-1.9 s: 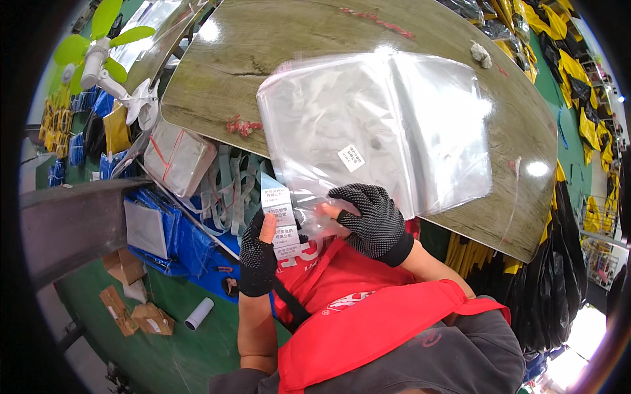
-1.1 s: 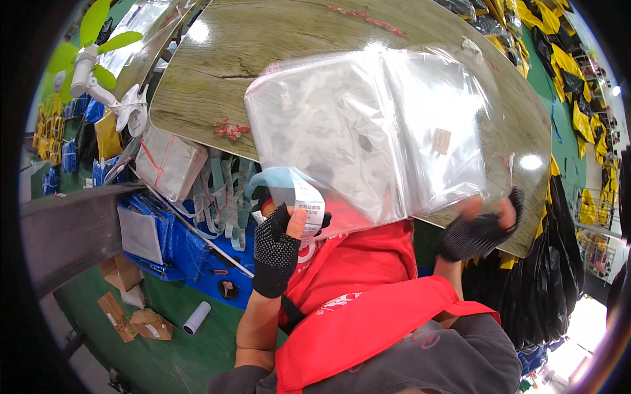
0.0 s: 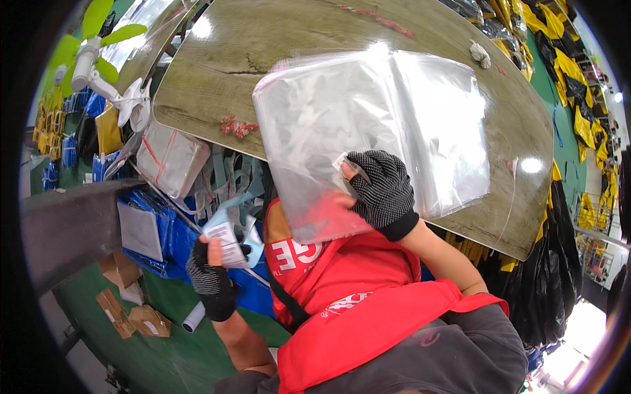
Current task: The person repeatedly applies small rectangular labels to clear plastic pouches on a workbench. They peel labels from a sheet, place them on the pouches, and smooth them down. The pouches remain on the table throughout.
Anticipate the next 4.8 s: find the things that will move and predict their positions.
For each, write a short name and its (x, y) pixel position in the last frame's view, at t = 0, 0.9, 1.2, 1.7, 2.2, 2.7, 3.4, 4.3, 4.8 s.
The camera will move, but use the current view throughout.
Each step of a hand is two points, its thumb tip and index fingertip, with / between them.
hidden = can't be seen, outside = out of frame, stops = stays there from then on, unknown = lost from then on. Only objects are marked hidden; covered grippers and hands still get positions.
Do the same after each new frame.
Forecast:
strip of white labels on blue backing: (225, 239) (322, 224) (309, 231) (310, 227) (230, 237) (317, 210) (320, 230) (289, 210) (258, 219)
clear plastic pouch: hidden (333, 141) (333, 141) (333, 141) (333, 145) (446, 135) stops
clear plastic pouch: hidden hidden hidden hidden hidden (334, 140) (334, 140) (348, 138) (338, 143)
small white label: hidden hidden (321, 237) (348, 171) (351, 157) (453, 145) hidden hidden hidden
small white label: hidden hidden hidden hidden hidden hidden (326, 228) (337, 188) (343, 168)
left hand: (213, 240)/(221, 233) (312, 229)/(320, 218) (319, 250)/(319, 237) (301, 250)/(301, 234) (230, 243)/(232, 230) (313, 218)/(320, 205) (310, 250)/(311, 234) (291, 218)/(293, 197) (258, 224)/(255, 192)
right hand: (343, 194)/(347, 167) (340, 241)/(345, 207) (324, 247)/(323, 223) (353, 179)/(362, 174) (343, 205)/(342, 195) (432, 212)/(451, 184) (340, 210)/(335, 208) (395, 180)/(396, 180) (354, 193)/(357, 190)

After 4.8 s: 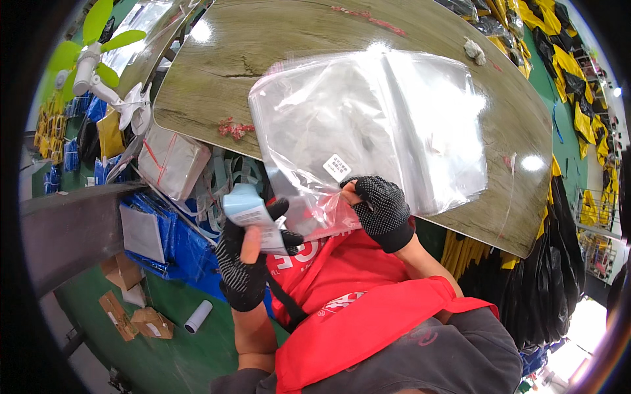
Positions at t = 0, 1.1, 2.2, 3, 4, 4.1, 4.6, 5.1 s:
strip of white labels on blue backing: (252, 219) (301, 232) (294, 213) (309, 238) (269, 216) (267, 214) (299, 227) (297, 242)
clear plastic pouch: (329, 143) (434, 129) (434, 129) hidden hidden hidden hidden hidden
clear plastic pouch: hidden (324, 142) (354, 129) (435, 129) (435, 129) hidden hidden hidden
clear plastic pouch: hidden hidden hidden (324, 142) (348, 133) (449, 130) (429, 128) (429, 128)
small white label: hidden hidden hidden (316, 234) (446, 153) (458, 146) hidden hidden
left hand: (252, 223)/(249, 192) (309, 242)/(310, 233) (289, 215)/(303, 211) (310, 247)/(310, 239) (256, 218)/(261, 209) (254, 218)/(258, 208) (288, 245)/(280, 211) (305, 275)/(304, 235)
right hand: (348, 192)/(351, 189) (319, 239)/(324, 221) (415, 167)/(409, 174) (326, 234)/(319, 223) (423, 170)/(404, 171) (497, 188)/(498, 180) (311, 229)/(314, 212) (296, 219)/(285, 201)

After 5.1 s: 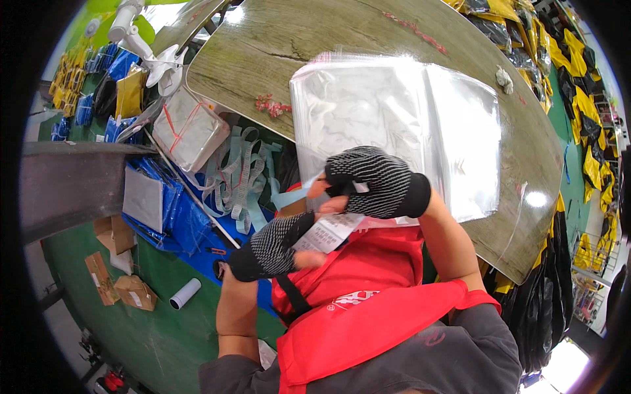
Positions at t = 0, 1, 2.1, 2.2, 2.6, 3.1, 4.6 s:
strip of white labels on blue backing: (323, 227) (160, 240) (335, 200) (344, 203) (334, 210) (246, 210) (320, 205)
clear plastic pouch: (360, 136) (357, 141) (470, 145) (463, 146) (463, 146) (463, 146) hidden
clear plastic pouch: hidden hidden (362, 138) (362, 138) (362, 138) (362, 138) (459, 135)
small white label: hidden (375, 164) (468, 157) (470, 157) hidden hidden hidden
small white label: hidden hidden hidden hidden (336, 205) (364, 167) (459, 162)
left hand: (325, 261)/(327, 223) (156, 238)/(164, 218) (333, 203)/(339, 192) (339, 206)/(344, 196) (335, 236)/(335, 218) (249, 211)/(252, 202) (320, 207)/(328, 194)
right hand: (330, 202)/(322, 183) (366, 209)/(368, 190) (496, 214)/(503, 211) (488, 224)/(509, 221) (349, 219)/(346, 199) (362, 189)/(372, 184) (488, 200)/(488, 202)

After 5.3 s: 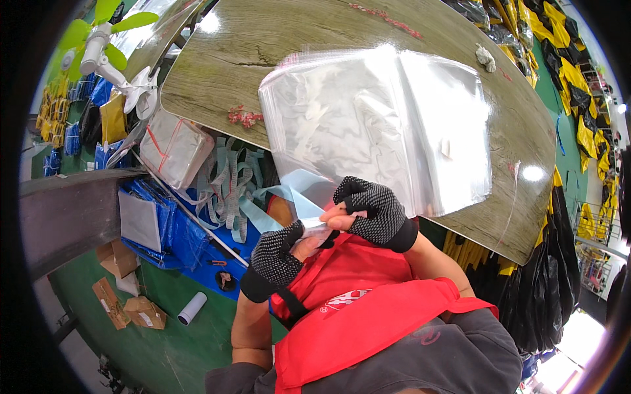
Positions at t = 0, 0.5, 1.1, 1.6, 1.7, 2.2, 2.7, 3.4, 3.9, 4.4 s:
strip of white labels on blue backing: (312, 219) (94, 289) (276, 214) (305, 203) (301, 203) (313, 205) (317, 217) (268, 214) (267, 209) (319, 216)
clear plastic pouch: (337, 138) (337, 138) (338, 137) (376, 127) (444, 125) (447, 134) (447, 134) (447, 134) (447, 134) hidden
clear plastic pouch: hidden hidden hidden hidden (339, 138) (339, 138) (339, 138) (339, 138) (340, 144) (446, 132)
small white label: (315, 225) (354, 163) (357, 162) (437, 150) (452, 148) hidden hidden hidden hidden hidden
small white label: hidden hidden hidden hidden hidden (316, 196) (321, 214) (356, 162) (356, 160) (456, 152)
left hand: (314, 240)/(312, 229) (78, 308)/(66, 281) (267, 214)/(280, 204) (297, 198)/(311, 186) (296, 201)/(310, 191) (316, 234)/(317, 218) (316, 238)/(320, 225) (264, 213)/(270, 204) (265, 205)/(268, 195) (315, 223)/(321, 206)
right hand: (333, 224)/(329, 207) (340, 212)/(347, 186) (343, 199)/(345, 191) (420, 172)/(412, 171) (485, 176)/(477, 172) (327, 217)/(328, 201) (328, 232)/(329, 203) (340, 221)/(350, 189) (367, 195)/(368, 191) (343, 232)/(355, 194)

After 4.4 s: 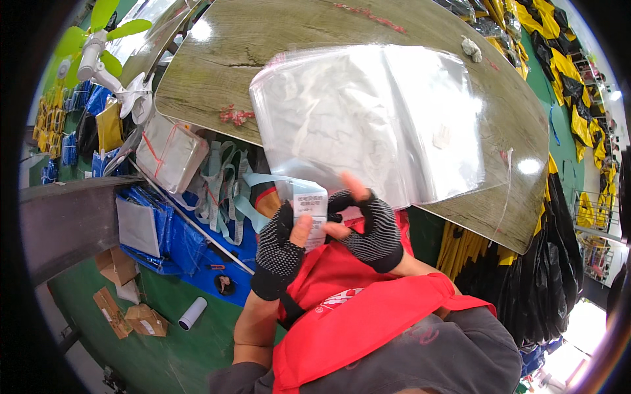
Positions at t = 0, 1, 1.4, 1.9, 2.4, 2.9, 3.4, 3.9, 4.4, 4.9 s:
strip of white labels on blue backing: (310, 209) (247, 213) (282, 202) (304, 208) (314, 215) (245, 211) (287, 203) (303, 216) (203, 216) (276, 194)
clear plastic pouch: (327, 132) (324, 136) (330, 141) (432, 122) (432, 122) (432, 122) hidden hidden hidden hidden
clear plastic pouch: hidden hidden hidden (325, 130) (325, 130) (326, 135) (451, 116) (433, 122) stops
small white label: (310, 205) (340, 159) (348, 162) hidden hidden hidden hidden hidden hidden hidden
small white label: hidden hidden hidden (304, 206) (325, 195) (341, 160) (449, 132) hidden hidden hidden
small white label: hidden hidden hidden hidden hidden hidden (287, 200) (308, 215) (343, 158) (339, 160)
left hand: (306, 216)/(312, 200) (248, 221)/(252, 205) (276, 210)/(278, 193) (299, 219)/(301, 197) (297, 232)/(299, 222) (238, 214)/(245, 204) (284, 203)/(294, 190) (307, 232)/(307, 223) (200, 215)/(210, 206) (269, 197)/(279, 183)
right hand: (334, 224)/(344, 184) (334, 207)/(334, 190) (383, 182)/(378, 184) (347, 222)/(361, 179) (337, 189)/(342, 185) (340, 195)/(341, 182) (478, 183)/(495, 179) (319, 217)/(319, 199) (339, 209)/(338, 177) (370, 171)/(370, 173)

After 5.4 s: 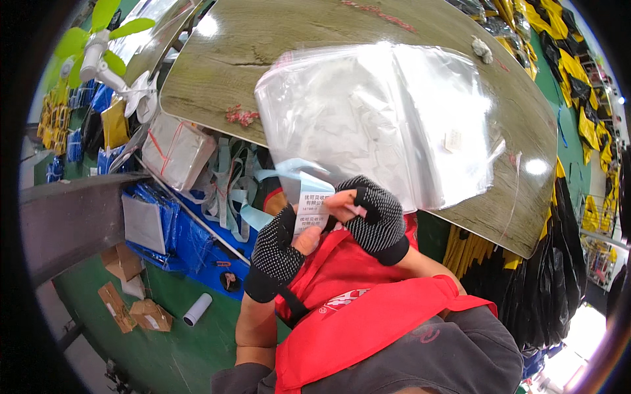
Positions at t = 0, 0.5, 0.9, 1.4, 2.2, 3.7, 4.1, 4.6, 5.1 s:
strip of white labels on blue backing: (313, 205) (301, 209) (138, 294) (296, 204) (314, 213) (276, 204) (282, 207) (283, 179) (311, 203)
clear plastic pouch: (334, 133) (334, 133) (334, 135) (412, 111) (442, 125) (442, 125) (442, 125) (442, 125) hidden
clear plastic pouch: hidden hidden hidden (331, 133) (331, 133) (334, 132) (332, 135) (349, 137) (444, 126)
small white label: (314, 203) (351, 160) (350, 162) hidden hidden hidden hidden hidden hidden
small white label: hidden hidden hidden (296, 201) (316, 209) (350, 164) (349, 164) hidden hidden
left hand: (310, 221)/(314, 207) (284, 229)/(288, 227) (102, 343)/(78, 328) (290, 202)/(304, 192) (309, 240)/(313, 225) (274, 205)/(283, 190) (272, 204)/(282, 190) (281, 189)/(287, 170) (306, 220)/(310, 199)
right hand: (328, 214)/(328, 193) (359, 170)/(361, 163) (347, 197)/(348, 185) (455, 166)/(449, 163) (331, 211)/(326, 201) (367, 184)/(367, 179) (360, 208)/(362, 204) (405, 187)/(396, 187) (330, 218)/(332, 177)

